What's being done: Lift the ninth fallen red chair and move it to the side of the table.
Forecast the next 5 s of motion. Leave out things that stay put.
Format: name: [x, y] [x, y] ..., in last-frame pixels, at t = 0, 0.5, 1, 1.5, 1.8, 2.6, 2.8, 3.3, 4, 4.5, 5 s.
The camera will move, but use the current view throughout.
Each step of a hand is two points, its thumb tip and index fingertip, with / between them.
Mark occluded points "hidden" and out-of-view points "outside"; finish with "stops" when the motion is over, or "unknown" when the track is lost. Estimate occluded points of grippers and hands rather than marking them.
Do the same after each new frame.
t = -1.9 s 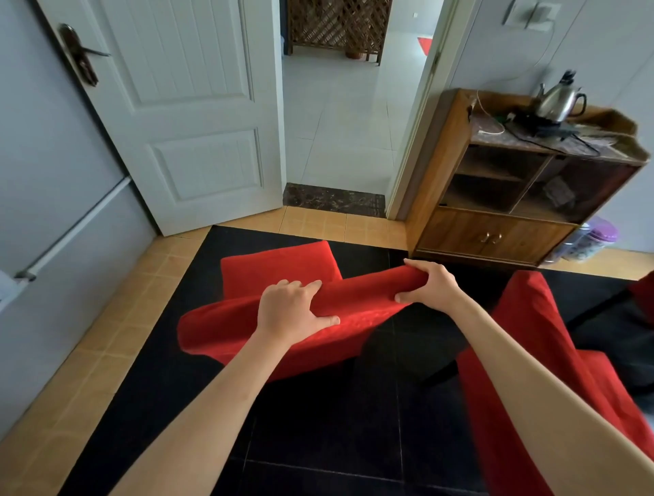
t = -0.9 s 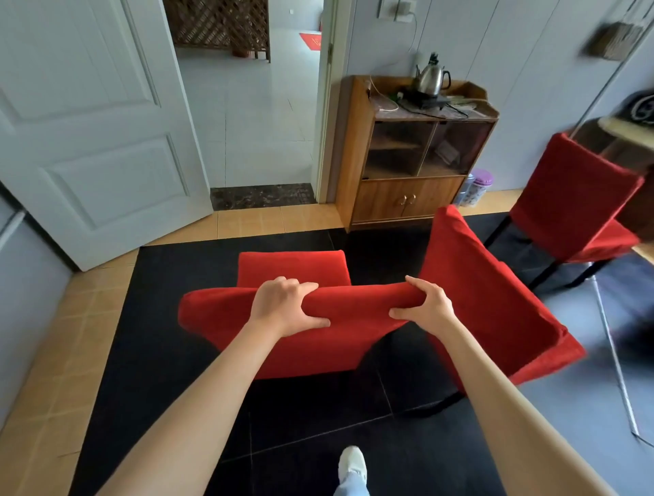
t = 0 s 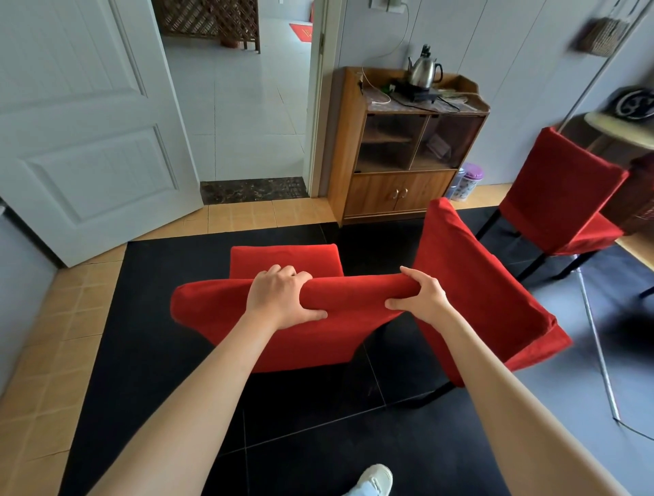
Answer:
red fabric-covered chair: [293, 308] [293, 308] [298, 308] [311, 308] [311, 308] [285, 302] [286, 306] [284, 332] [253, 382] [222, 402] [186, 405]
left hand: [328, 310]/[309, 272] [328, 309]/[309, 271] [330, 295]/[312, 265] [362, 258]/[343, 233] [381, 247]/[365, 225] [326, 318]/[328, 268] [326, 319]/[330, 272] [302, 365]/[325, 312] [209, 433]/[274, 382] [155, 450]/[233, 407] [89, 448]/[176, 422]
right hand: [385, 305]/[401, 268] [384, 305]/[401, 267] [385, 305]/[403, 264] [409, 292]/[412, 247] [431, 293]/[432, 254] [363, 315]/[377, 269] [363, 320]/[379, 274] [344, 381]/[385, 333] [246, 486]/[327, 463] outside outside

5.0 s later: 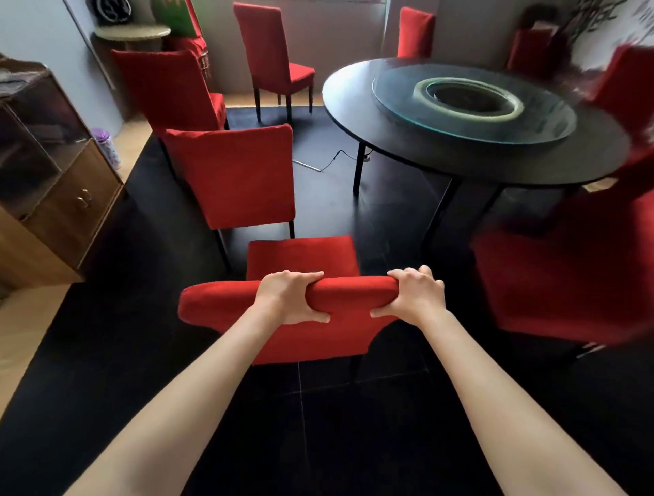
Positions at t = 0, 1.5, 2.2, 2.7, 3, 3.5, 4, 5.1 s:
red fabric-covered chair: [301, 305] [328, 303] [353, 276] [354, 281] [346, 280] [345, 289] [347, 286] [356, 283]
left hand: [332, 315]/[323, 266] [292, 296]/[300, 255] [347, 254]/[340, 227] [334, 262]/[333, 233] [320, 259]/[322, 231] [305, 267]/[311, 228] [308, 257]/[314, 225] [329, 256]/[322, 225]
right hand: [366, 313]/[387, 274] [332, 315]/[377, 274] [385, 268]/[424, 240] [372, 277]/[413, 262] [357, 276]/[399, 268] [344, 291]/[390, 290] [345, 280]/[389, 284] [365, 275]/[408, 275]

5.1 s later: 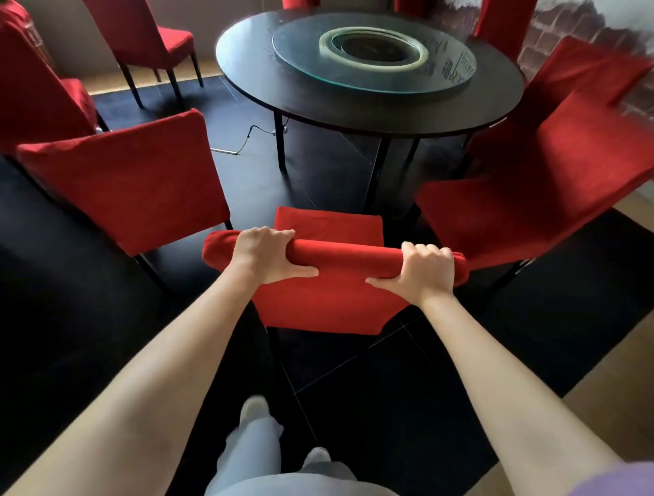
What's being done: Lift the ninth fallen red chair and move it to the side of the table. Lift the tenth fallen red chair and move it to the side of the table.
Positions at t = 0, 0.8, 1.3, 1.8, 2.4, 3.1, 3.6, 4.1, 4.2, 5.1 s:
red fabric-covered chair: [329, 274] [329, 273] [322, 247] [328, 232] [323, 228] [340, 228] stops
red fabric-covered chair: [143, 186] [143, 186] [143, 186] [143, 186] [143, 186] [143, 186] [143, 186] [142, 167] [145, 168] [141, 182]
left hand: [320, 270]/[293, 231] [316, 275]/[289, 228] [309, 209]/[291, 174] [311, 183]/[296, 158] [266, 189]/[244, 154] [75, 160]/[45, 130] [86, 148]/[67, 125] [103, 151]/[90, 139] [101, 148]/[92, 143] [67, 166]/[85, 155]
right hand: [365, 278]/[407, 264] [363, 283]/[405, 269] [348, 222]/[386, 216] [347, 193]/[383, 190] [331, 202]/[353, 160] [120, 160]/[130, 117] [120, 148]/[132, 109] [142, 139]/[156, 112] [146, 141]/[160, 118] [109, 166]/[159, 155]

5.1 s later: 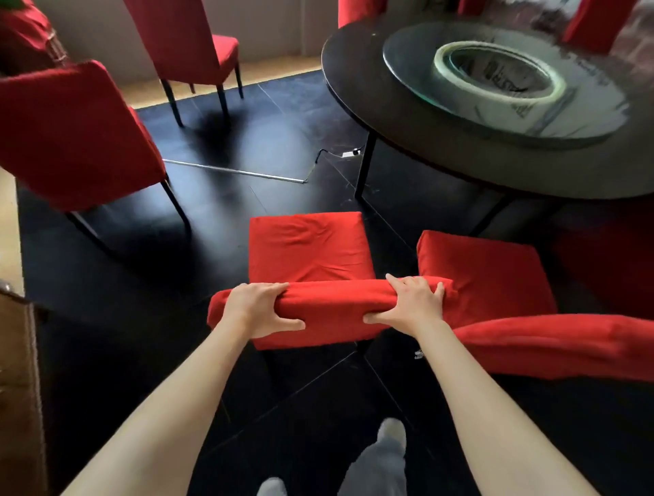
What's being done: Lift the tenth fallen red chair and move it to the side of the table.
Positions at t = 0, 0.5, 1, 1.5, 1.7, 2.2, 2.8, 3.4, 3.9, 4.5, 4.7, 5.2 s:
red fabric-covered chair: [319, 286] [324, 301] [323, 290] [300, 267] [290, 257] [290, 230] [289, 204] [288, 198] [285, 198] [239, 138] stops
left hand: [306, 322]/[289, 281] [295, 341]/[283, 291] [287, 322]/[279, 277] [246, 277]/[252, 241] [230, 258]/[244, 226] [226, 213]/[243, 190] [222, 166]/[243, 155] [219, 157]/[245, 147] [210, 153]/[232, 130] [89, 77]/[86, 42] [28, 58]/[15, 22] outside
right hand: [362, 317]/[386, 275] [356, 358]/[390, 300] [345, 341]/[384, 287] [295, 305]/[347, 263] [275, 288]/[332, 255] [258, 242]/[316, 219] [244, 197]/[301, 188] [240, 189]/[295, 182] [236, 189]/[291, 170] [133, 113]/[166, 72] [74, 88]/[96, 40] outside

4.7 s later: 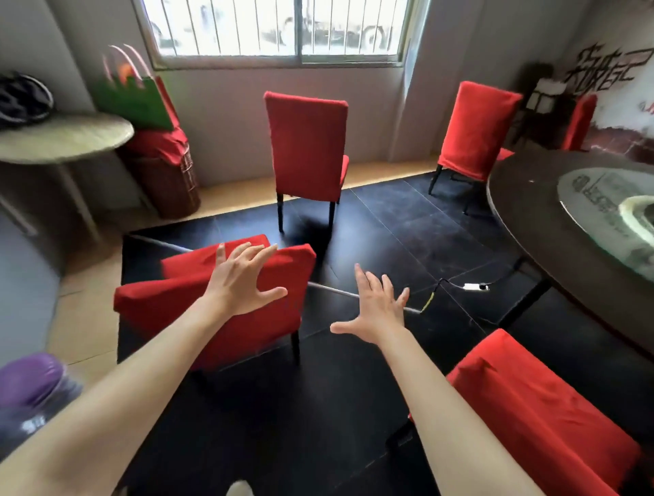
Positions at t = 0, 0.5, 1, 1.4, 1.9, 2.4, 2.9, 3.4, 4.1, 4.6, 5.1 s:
red fabric-covered chair: [220, 307] [220, 307] [211, 276] [214, 270] [218, 282] [214, 308] [214, 313] [234, 290] [262, 253] [254, 267] [249, 282]
left hand: [285, 288]/[275, 241] [189, 290]/[165, 252] [214, 298]/[204, 268] [214, 294]/[203, 269] [212, 311]/[203, 282] [183, 354]/[194, 311] [170, 343]/[192, 299] [198, 317]/[214, 283] [231, 270]/[243, 249] [211, 284]/[234, 261] [199, 287]/[234, 265]
right hand: [329, 324]/[360, 261] [217, 300]/[226, 236] [256, 295]/[259, 249] [253, 294]/[257, 252] [253, 312]/[265, 269] [225, 362]/[261, 315] [201, 361]/[255, 323] [228, 330]/[272, 298] [257, 275]/[295, 258] [235, 296]/[282, 287] [216, 310]/[274, 307]

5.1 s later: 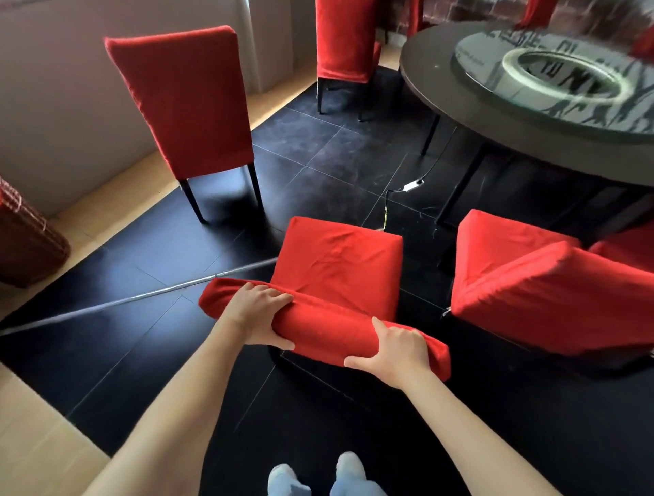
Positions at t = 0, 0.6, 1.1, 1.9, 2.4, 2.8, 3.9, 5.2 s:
red fabric-covered chair: [329, 302] [332, 279] [344, 242] [356, 245] [358, 261] [366, 237] [368, 185] [349, 149]
left hand: [297, 347]/[294, 295] [305, 315]/[300, 276] [318, 271]/[310, 243] [333, 281]/[321, 244] [327, 308]/[313, 268] [328, 265]/[319, 229] [340, 198]/[333, 180] [320, 154]/[328, 144]
right hand: [343, 357]/[377, 310] [350, 324]/[381, 287] [360, 277]/[388, 251] [377, 286]/[400, 258] [373, 315]/[397, 281] [363, 276]/[392, 252] [368, 206]/[398, 205] [340, 161]/[375, 170]

